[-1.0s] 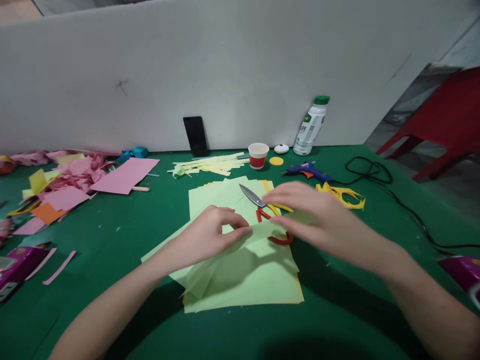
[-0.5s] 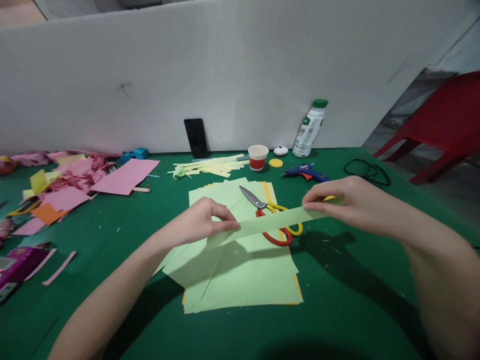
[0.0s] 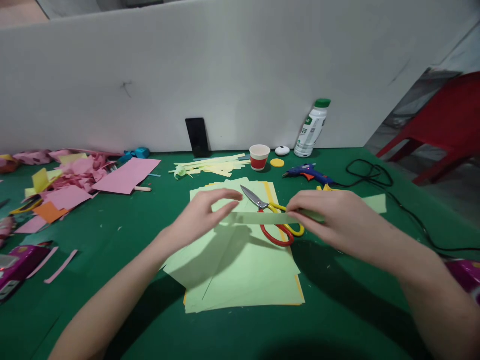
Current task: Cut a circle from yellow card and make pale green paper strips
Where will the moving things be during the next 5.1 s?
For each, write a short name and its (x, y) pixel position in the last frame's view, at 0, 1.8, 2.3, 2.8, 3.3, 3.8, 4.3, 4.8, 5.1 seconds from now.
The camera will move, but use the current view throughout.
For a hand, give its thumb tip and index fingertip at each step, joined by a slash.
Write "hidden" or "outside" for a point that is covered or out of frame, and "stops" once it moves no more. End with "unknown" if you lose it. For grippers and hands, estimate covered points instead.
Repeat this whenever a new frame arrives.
pale green paper strip: (293, 216) (305, 230) (369, 259) (299, 218) (301, 217) (276, 221) (257, 219) (183, 238) (187, 242)
left hand: (236, 203)/(242, 200) (259, 223)/(264, 220) (259, 234)/(263, 237) (237, 209)/(240, 214) (235, 199)/(237, 195) (253, 227)/(245, 239) (236, 225)/(238, 234) (254, 235)/(250, 234) (248, 232)/(245, 242)
right hand: (293, 210)/(292, 221) (289, 225)/(291, 236) (271, 232)/(279, 249) unknown

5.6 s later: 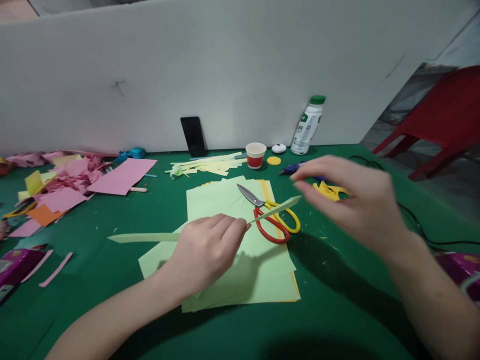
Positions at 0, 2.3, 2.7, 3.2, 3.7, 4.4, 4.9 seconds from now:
pale green paper strip: (210, 232) (247, 209) (269, 154) (218, 222) (215, 222) (191, 168) (177, 172)
scissors with red and yellow handles: (265, 208) (265, 208) (265, 208) (265, 208) (260, 209) (285, 176) (252, 229)
left hand: (242, 228)/(240, 233) (217, 212)/(221, 216) (203, 196)/(206, 202) (240, 230)/(247, 250) (242, 237)/(241, 253) (204, 169)/(205, 179) (196, 164)/(196, 180)
right hand: (298, 188)/(291, 190) (337, 192)/(329, 197) (313, 176)/(310, 182) (242, 223)/(233, 220) (278, 220)/(269, 213) (280, 201)/(267, 182) (279, 273)/(232, 229)

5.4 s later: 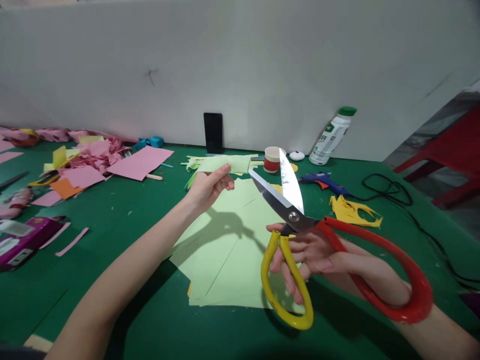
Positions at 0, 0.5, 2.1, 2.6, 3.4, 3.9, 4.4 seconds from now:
pale green paper strip: (214, 165) (214, 167) hidden (225, 196) (241, 194) (242, 189) (243, 189)
scissors with red and yellow handles: (304, 226) (302, 230) (317, 247) (314, 249) (328, 252) (333, 252) (331, 253)
left hand: (231, 163)/(228, 177) (233, 172)/(230, 188) unknown
right hand: (307, 268)/(270, 228) (300, 263)/(267, 230) (339, 285)/(283, 257) (333, 285)/(281, 260) (329, 284)/(296, 285) (341, 285)/(304, 288) (324, 287)/(347, 318)

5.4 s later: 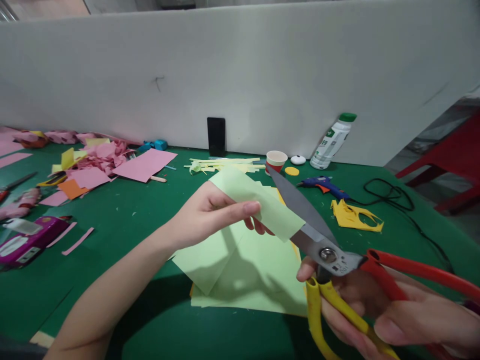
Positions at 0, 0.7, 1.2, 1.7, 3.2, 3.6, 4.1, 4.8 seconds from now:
pale green paper strip: (247, 192) (250, 195) (248, 189) (223, 152) (287, 202) (288, 215) (268, 229) (293, 245)
scissors with red and yellow handles: (337, 268) (332, 266) (327, 241) (324, 226) (308, 225) stops
left hand: (261, 207)/(274, 232) (266, 213)/(275, 235) (260, 205)/(259, 231) (225, 150)/(224, 175) (286, 220)/(289, 190) (302, 203)/(313, 219) (294, 201)/(306, 219) (303, 234)/(302, 239)
right hand: (377, 324)/(297, 283) (356, 323)/(292, 281) unknown

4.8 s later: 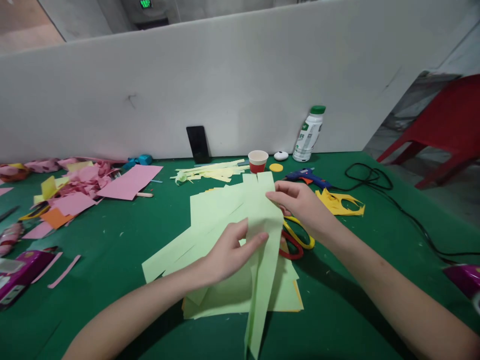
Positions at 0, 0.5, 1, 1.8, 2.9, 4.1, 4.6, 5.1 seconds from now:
pale green paper strip: (265, 245) (292, 251) (277, 241) (269, 243) (261, 228) (259, 218) (264, 229) (262, 229)
left hand: (271, 233)/(274, 237) outside (259, 215)/(259, 231) (251, 202)/(246, 231) (245, 197)/(250, 220) (251, 206)/(245, 235) (244, 199)/(249, 223) (250, 203)/(249, 228)
right hand: (263, 193)/(275, 204) (279, 175)/(282, 184) (276, 175)/(279, 183) (263, 194)/(271, 211) (257, 200)/(265, 224) (261, 203)/(283, 226) (259, 199)/(267, 220) (263, 197)/(278, 222)

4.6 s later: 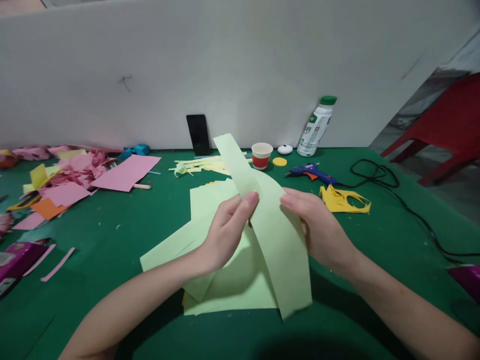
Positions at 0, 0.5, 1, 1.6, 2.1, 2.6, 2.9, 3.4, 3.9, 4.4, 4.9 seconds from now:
pale green paper strip: (277, 228) (275, 228) (274, 223) (273, 222) (280, 236) (277, 246) (268, 241) (271, 242) (270, 242) (272, 236) (269, 236)
left hand: (255, 193)/(259, 220) (262, 198)/(260, 226) (264, 201)/(257, 229) (264, 200)/(246, 227) (268, 204)/(254, 231) (267, 202)/(253, 233) (262, 197)/(254, 227) (258, 196)/(252, 223) (257, 195)/(252, 222) (262, 199)/(257, 228) (255, 192)/(254, 219)
right hand: (272, 194)/(280, 217) (276, 191)/(292, 220) (281, 189)/(298, 215) (276, 189)/(289, 215) (270, 192)/(281, 215) (269, 196)/(290, 225) (265, 199)/(282, 223) (268, 193)/(286, 219) (270, 192)/(287, 219) (268, 196)/(277, 220) (267, 200)/(279, 222)

